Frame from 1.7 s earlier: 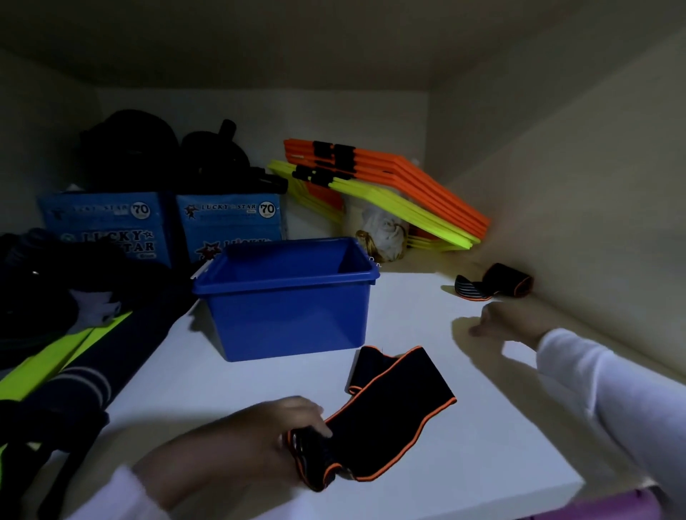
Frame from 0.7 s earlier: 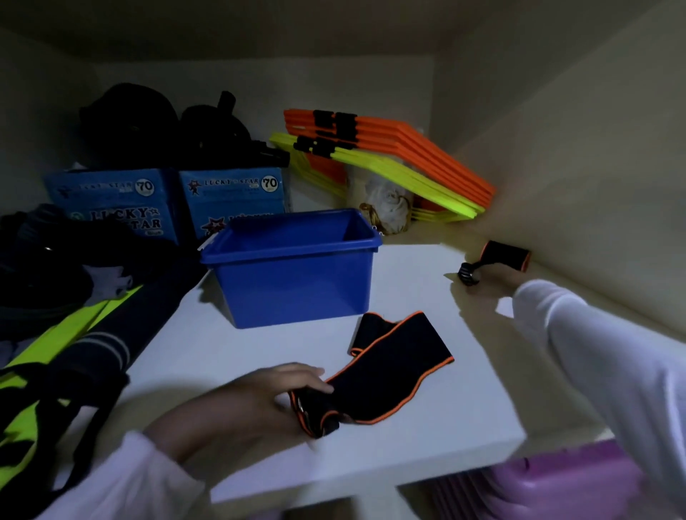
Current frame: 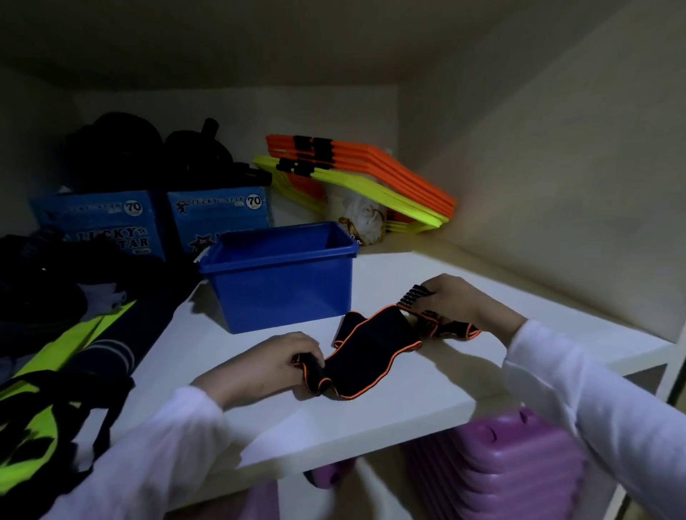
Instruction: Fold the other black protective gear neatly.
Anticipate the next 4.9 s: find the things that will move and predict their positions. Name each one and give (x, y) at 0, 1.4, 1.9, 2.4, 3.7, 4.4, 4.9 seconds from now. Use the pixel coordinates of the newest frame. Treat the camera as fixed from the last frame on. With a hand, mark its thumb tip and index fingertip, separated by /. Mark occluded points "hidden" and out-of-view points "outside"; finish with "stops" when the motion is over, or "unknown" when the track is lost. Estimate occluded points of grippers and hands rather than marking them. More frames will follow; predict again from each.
black wrist wrap with orange trim: (362, 356) (346, 367) (346, 367) (346, 367) (365, 360) (368, 366) (394, 357)
black wrist wrap with orange trim: (439, 319) (392, 319) (380, 315) (364, 315) (384, 329) stops
left hand: (311, 377)/(330, 374) (337, 311)/(342, 314) (305, 307)/(310, 303) (271, 325)/(271, 317) (371, 395)/(376, 360) (356, 379)/(373, 343) (360, 330)/(384, 319)
right hand: (410, 300)/(420, 307) (441, 338)/(424, 319) (465, 313)/(465, 302) (459, 305)/(449, 294) (386, 362)/(366, 343) (376, 351)/(383, 343) (420, 329)/(410, 315)

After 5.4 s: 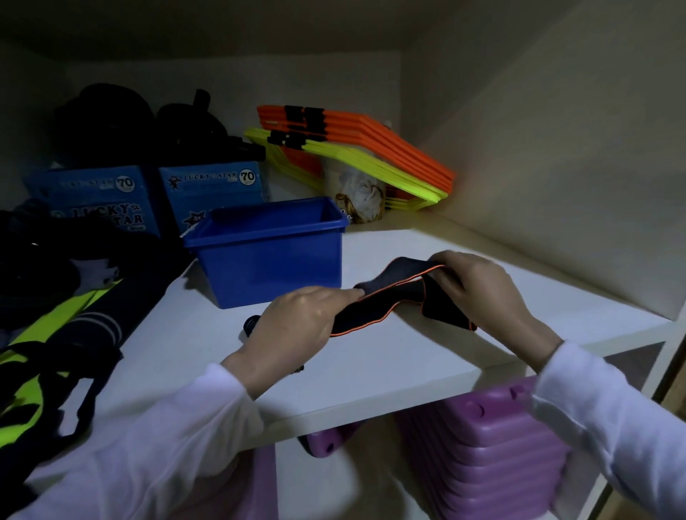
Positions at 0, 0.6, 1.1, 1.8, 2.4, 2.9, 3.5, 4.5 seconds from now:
black wrist wrap with orange trim: (377, 303) (411, 335) (398, 335) (395, 337) (401, 341) (360, 319) (374, 340) (395, 336)
left hand: (326, 314)/(356, 305) (335, 359)/(370, 342) (298, 352)/(324, 338) (309, 356)/(297, 366) (310, 356)/(319, 317) (289, 317)/(292, 314) (281, 365)/(299, 369) (318, 360)/(300, 346)
right hand: (441, 272)/(431, 262) (499, 317)/(483, 304) (497, 306)/(495, 303) (507, 296)/(499, 293) (489, 297)/(486, 304) (511, 293)/(487, 282) (492, 312)/(489, 307) (484, 291)/(488, 298)

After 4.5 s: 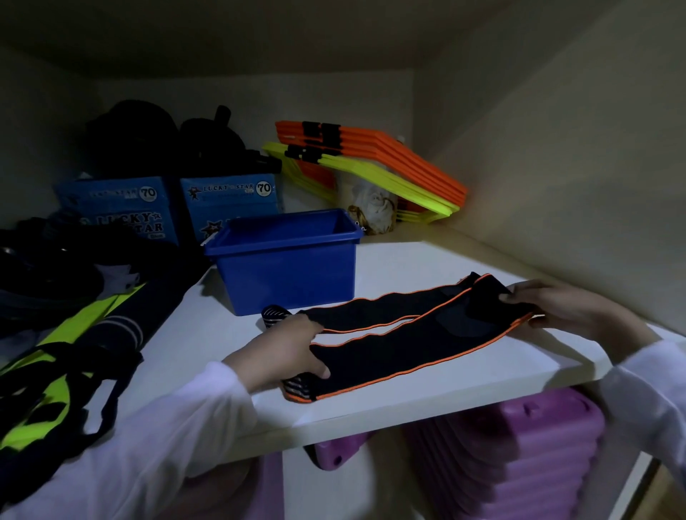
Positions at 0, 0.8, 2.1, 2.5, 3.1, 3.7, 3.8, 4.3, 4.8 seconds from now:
black wrist wrap with orange trim: (413, 345) (382, 294) (408, 305) (478, 300) (445, 302) (403, 306) (402, 306) (403, 314) (405, 319)
black wrist wrap with orange trim: (375, 311) (375, 311) (411, 309) (482, 302) (450, 298) (402, 303) (400, 303) (401, 311) (402, 311)
left hand: (332, 369)/(315, 354) (291, 287)/(299, 287) (373, 325)/(374, 323) (438, 325)/(432, 309) (443, 313)/(439, 304) (386, 324)/(391, 315) (385, 321)/(386, 321) (408, 377)/(412, 337) (383, 373)/(402, 343)
right hand: (497, 304)/(502, 312) (475, 272)/(480, 274) (513, 280)/(511, 279) (603, 291)/(591, 286) (485, 327)/(501, 327) (391, 364)/(400, 347) (389, 361)/(394, 351) (411, 284)/(417, 282) (410, 284)/(420, 279)

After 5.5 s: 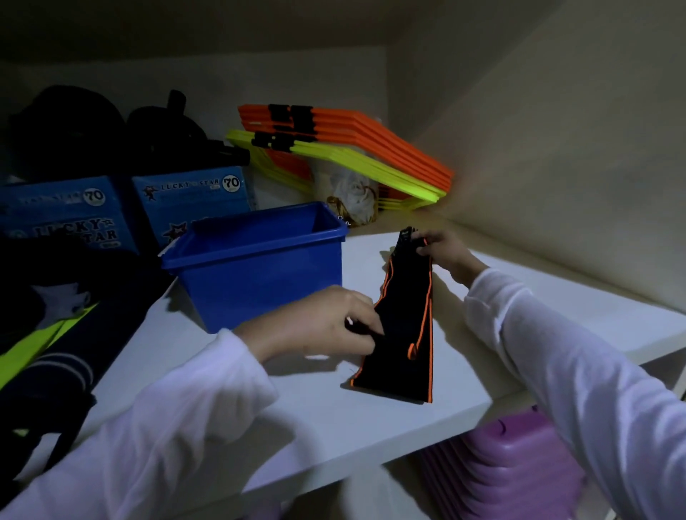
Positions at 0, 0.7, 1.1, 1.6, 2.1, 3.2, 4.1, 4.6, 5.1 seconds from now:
black wrist wrap with orange trim: (405, 316) (407, 321) (416, 327) (410, 314) (414, 321) (417, 324) (420, 322) stops
black wrist wrap with orange trim: (413, 332) (410, 326) (418, 331) (410, 318) (414, 323) (417, 327) (420, 324) stops
left hand: (373, 337)/(389, 336) (387, 398)/(401, 360) (421, 387)/(428, 351) (411, 385)/(419, 350) (421, 381)/(431, 348) (398, 317)/(409, 333) (410, 338)/(403, 319) (411, 336)/(424, 335) (419, 379)/(428, 334)
right hand: (422, 252)/(411, 240) (420, 267)/(419, 261) (392, 286)/(404, 296) (423, 380)/(412, 357) (446, 360)/(431, 357) (432, 322)/(435, 339) (429, 331)/(432, 328) (424, 336)/(420, 330) (429, 392)/(417, 335)

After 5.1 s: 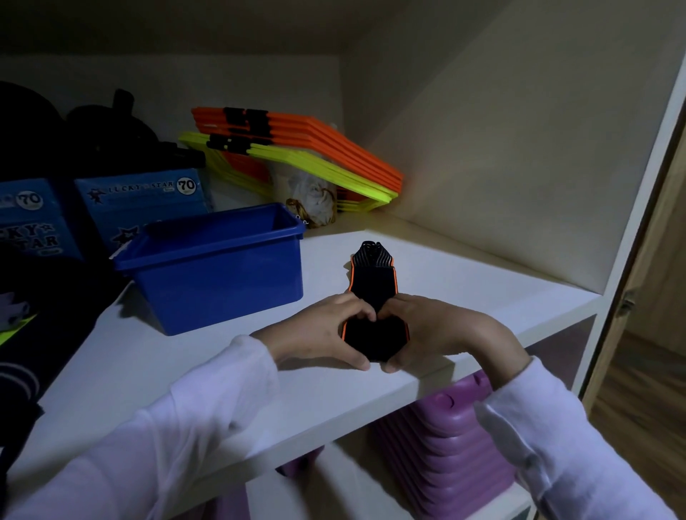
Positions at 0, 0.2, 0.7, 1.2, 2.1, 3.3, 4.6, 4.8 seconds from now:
black wrist wrap with orange trim: (375, 306) (375, 300) (376, 304) (375, 302) (373, 301) (371, 301) (364, 300) (363, 300)
black wrist wrap with orange trim: (375, 308) (375, 303) (376, 305) (375, 303) (373, 302) (371, 302) (364, 301) (363, 301)
left hand: (373, 359)/(380, 319) (366, 347)/(378, 314) (369, 292)/(367, 294) (366, 288)/(361, 297) (363, 296)/(361, 306) (370, 301)/(371, 287) (351, 285)/(341, 299) (352, 286)/(342, 293)
right hand: (382, 369)/(371, 320) (380, 353)/(372, 322) (385, 289)/(399, 311) (385, 284)/(405, 309) (381, 289)/(397, 312) (385, 295)/(370, 295) (372, 284)/(388, 285) (371, 281)/(366, 274)

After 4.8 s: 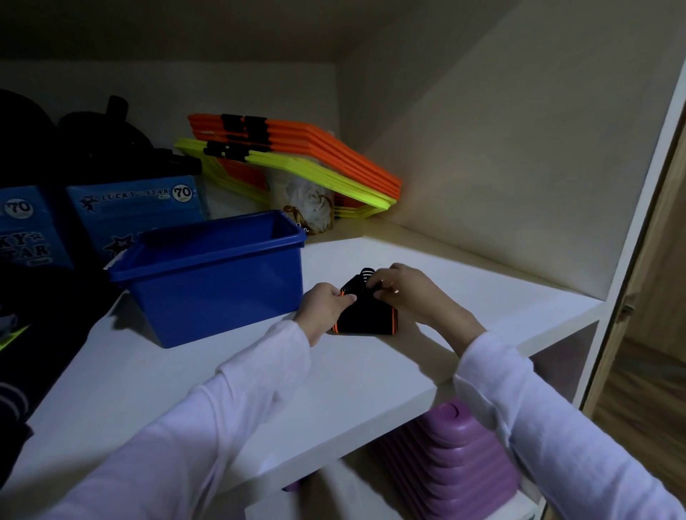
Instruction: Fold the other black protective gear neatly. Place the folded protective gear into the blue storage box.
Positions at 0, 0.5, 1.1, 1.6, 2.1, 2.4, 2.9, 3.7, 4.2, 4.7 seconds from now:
black wrist wrap with orange trim: (366, 309) (360, 308) (364, 291) (370, 293) (307, 230) (236, 215) (237, 224) (238, 252) stops
black wrist wrap with orange trim: (366, 310) (360, 309) (364, 291) (370, 293) (307, 230) (236, 215) (237, 224) (238, 252) stops
left hand: (354, 294)/(345, 302) (349, 288)/(348, 305) (363, 281)/(356, 289) (367, 288)/(367, 288) (287, 233)/(288, 221) (219, 214)/(222, 210) (138, 236)/(143, 249) (129, 252)/(127, 260) stops
right hand: (374, 290)/(369, 283) (361, 333)/(361, 299) (361, 282)/(368, 288) (371, 278)/(368, 294) (307, 217)/(297, 218) (237, 204)/(231, 209) (227, 222)/(240, 222) (250, 265)/(250, 276) (248, 267)/(257, 276) (255, 269)/(262, 278)

